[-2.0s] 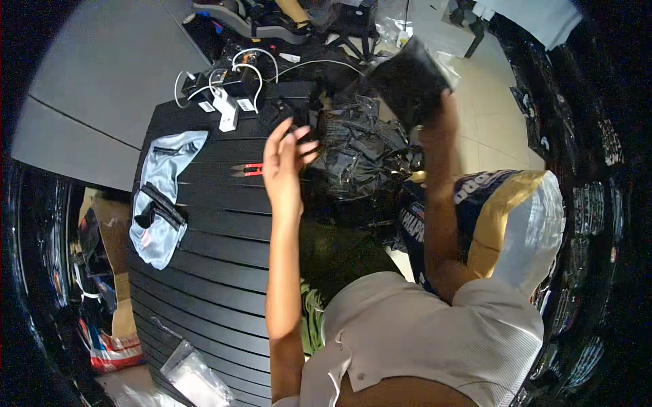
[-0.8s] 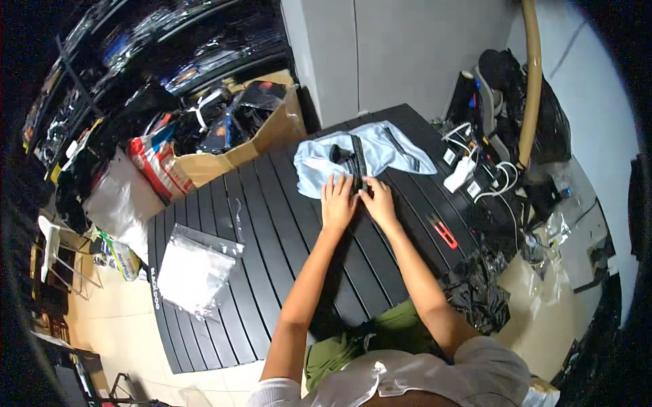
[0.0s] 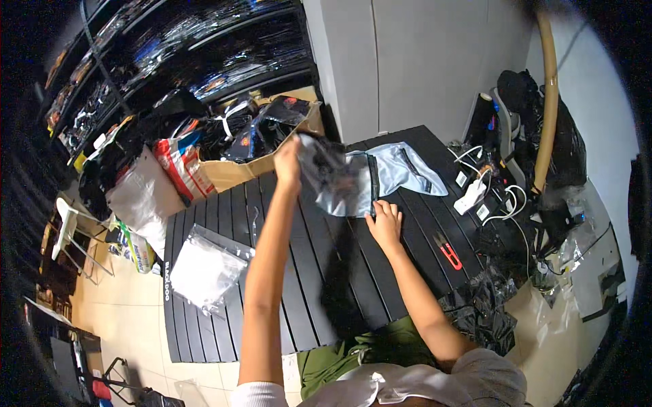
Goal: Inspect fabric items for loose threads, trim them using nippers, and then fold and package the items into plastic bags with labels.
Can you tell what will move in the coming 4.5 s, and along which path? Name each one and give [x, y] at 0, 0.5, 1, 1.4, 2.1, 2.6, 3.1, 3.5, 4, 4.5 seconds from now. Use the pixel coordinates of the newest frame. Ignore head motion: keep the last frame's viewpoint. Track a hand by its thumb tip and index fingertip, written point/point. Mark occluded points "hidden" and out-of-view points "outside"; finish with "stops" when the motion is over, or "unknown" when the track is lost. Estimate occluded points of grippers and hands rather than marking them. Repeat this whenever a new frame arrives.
camouflage arm sleeve with light blue lining: [331, 175] [283, 135] [277, 205] [293, 195] [339, 292] [339, 292] [324, 296] [309, 299] [330, 297] [334, 295]
light blue inside-out arm sleeve: [405, 169] [390, 175] [381, 179] stops
red thread nippers: [448, 252] [448, 252] [448, 252] [448, 252] [448, 252] [445, 242] [441, 232] [375, 273] [405, 229] [406, 230]
left hand: [299, 138]/[305, 147] [221, 55]/[232, 57] [156, 105]/[165, 83] [160, 228]/[163, 211] [250, 294]/[250, 295] [259, 282]/[255, 284] [268, 296]/[269, 287] [291, 312]/[284, 293] [294, 331]/[277, 300] [287, 331]/[265, 304]
right hand: [368, 215]/[377, 203] [383, 203]/[395, 195] [359, 250]/[363, 247] [427, 179]/[415, 171] [410, 227]/[414, 220] [454, 243]/[462, 235] [449, 233]/[453, 231] [394, 250]/[389, 250] [405, 218]/[410, 223] [402, 216]/[413, 224]

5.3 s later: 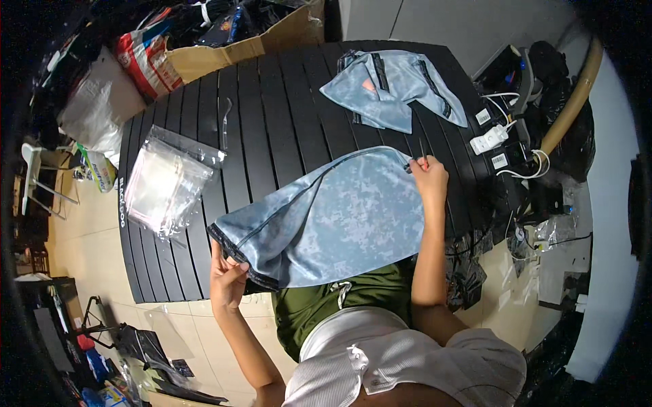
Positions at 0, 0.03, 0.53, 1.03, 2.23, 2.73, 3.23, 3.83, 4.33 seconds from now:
camouflage arm sleeve with light blue lining: [331, 222] [329, 222] [307, 170] [340, 231] [346, 221] [338, 222] [345, 220] [339, 225] [339, 225]
red thread nippers: [424, 159] [424, 157] [484, 156] [446, 159] hidden [318, 236] [284, 273] [353, 213] [384, 225]
left hand: [244, 267]/[219, 231] [243, 267]/[217, 232] [204, 265]/[165, 225] [229, 256]/[225, 230] [238, 256]/[227, 237] [241, 258]/[222, 237] [250, 267]/[245, 250] [275, 278]/[264, 256] [281, 266]/[260, 247]
right hand: [412, 158]/[420, 169] [413, 156]/[421, 166] [483, 127]/[484, 133] [440, 154]/[450, 168] [450, 168]/[459, 165] [327, 240]/[326, 218] [289, 281]/[288, 262] [356, 219]/[355, 214] [398, 204]/[393, 201]

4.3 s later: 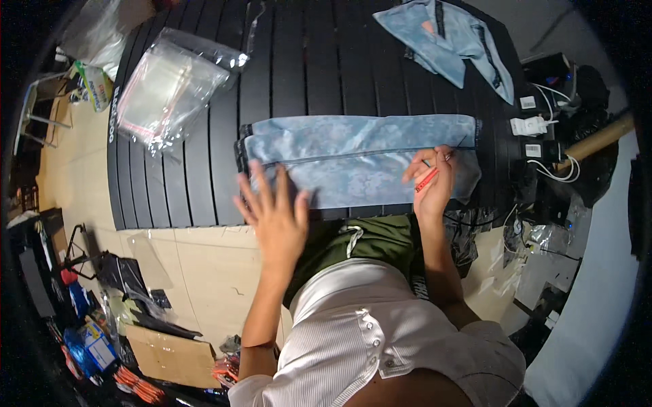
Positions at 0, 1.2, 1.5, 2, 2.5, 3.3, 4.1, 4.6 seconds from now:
camouflage arm sleeve with light blue lining: [362, 161] [362, 161] [362, 161] [362, 161] [370, 164] [316, 101] [365, 128] [373, 158]
red thread nippers: [432, 173] [443, 167] [445, 165] [443, 167] [490, 173] hidden hidden [414, 154]
left hand: [295, 194]/[276, 168] [191, 162]/[166, 147] [399, 157]/[397, 148] [394, 144]/[392, 140] [394, 163]/[398, 155] [383, 154]/[370, 128] [266, 120]/[249, 117] [280, 205]/[266, 186]
right hand: [442, 155]/[436, 150] [429, 166]/[436, 164] [429, 166]/[436, 165] [429, 167]/[435, 167] [481, 173]/[485, 169] [296, 43]/[297, 42] [463, 176]/[472, 176] [406, 153]/[420, 140]

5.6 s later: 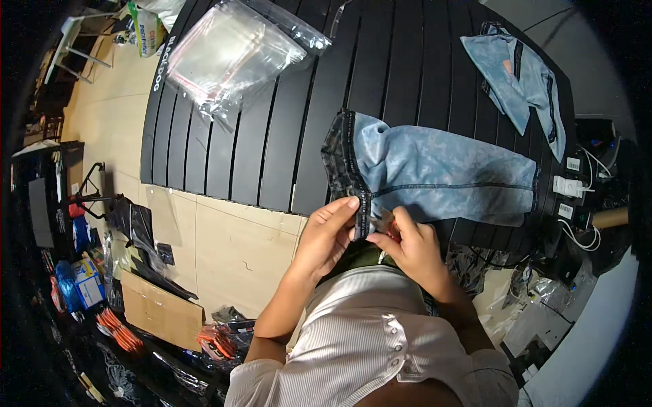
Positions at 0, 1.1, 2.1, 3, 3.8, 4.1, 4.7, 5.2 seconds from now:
camouflage arm sleeve with light blue lining: [433, 173] [431, 176] [451, 182] [447, 188] [402, 168] [433, 163] [406, 87] [443, 176]
red thread nippers: [383, 220] [404, 210] hidden hidden [531, 226] stops
left hand: [351, 199]/[363, 204] [365, 213]/[373, 207] [339, 185]/[342, 186] [257, 145]/[243, 129] [467, 288]/[494, 274] [471, 300]/[496, 292] [304, 13]/[298, 8] [238, 51]/[245, 36]
right hand: [370, 238]/[393, 224] [396, 220]/[414, 219] [533, 200]/[539, 198] [539, 216]/[531, 226] [404, 75]/[392, 65] [434, 27]/[414, 17] [505, 125]/[479, 100] [578, 176]/[563, 160]

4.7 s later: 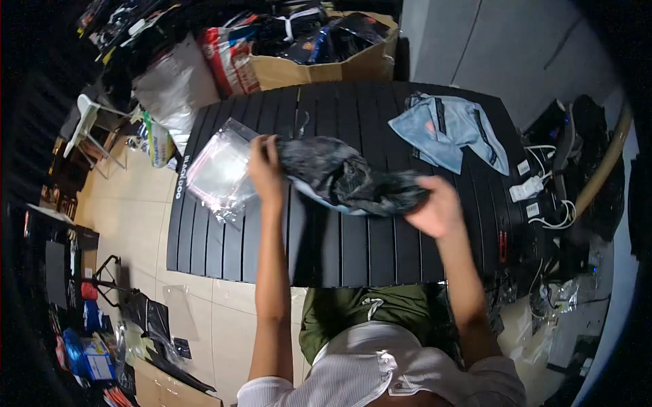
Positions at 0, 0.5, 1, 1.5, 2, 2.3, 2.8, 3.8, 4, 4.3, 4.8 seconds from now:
camouflage arm sleeve with light blue lining: [346, 178] [382, 228] [375, 210] [376, 221] [373, 224] [381, 224] [385, 249] [391, 219] [386, 220] [373, 223] [363, 227]
red thread nippers: [502, 244] [502, 244] [502, 244] [502, 244] [502, 244] [502, 244] [502, 244] [511, 233] [514, 240] [510, 226] [387, 296]
left hand: [277, 142]/[273, 138] [241, 173]/[244, 162] [329, 227]/[303, 203] [304, 240]/[277, 215] [288, 252]/[282, 232] [256, 247]/[256, 233] [294, 219]/[292, 215] [315, 257]/[318, 243] [320, 262]/[318, 245] [334, 284]/[326, 250] [339, 291]/[334, 248]
right hand: [420, 174]/[397, 167] [516, 174]/[498, 172] [451, 221]/[455, 207] [454, 239]/[450, 230] [445, 240]/[453, 237] [496, 241]/[500, 232] [478, 222]/[478, 214] [505, 237]/[515, 232] [507, 239]/[515, 237] [506, 226]/[511, 223] [386, 282]/[388, 282]

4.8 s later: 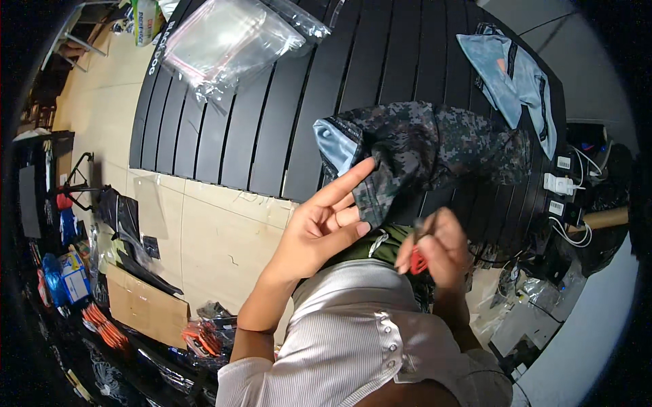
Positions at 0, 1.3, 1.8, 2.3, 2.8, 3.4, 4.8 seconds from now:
red thread nippers: [419, 252] [409, 255] [410, 251] [405, 255] [403, 255] [400, 240] [424, 225]
left hand: [362, 232]/[365, 166] [378, 235]/[379, 169] [380, 235]/[380, 172] [378, 236]/[379, 173] [379, 237]/[382, 174] [377, 233]/[393, 189] [388, 209]/[398, 181]
right hand: [423, 235]/[421, 232] [409, 240]/[409, 241] [416, 239]/[416, 236] [404, 244]/[404, 241] [403, 243]/[403, 241] [399, 252]/[406, 244] [388, 221]/[410, 204]

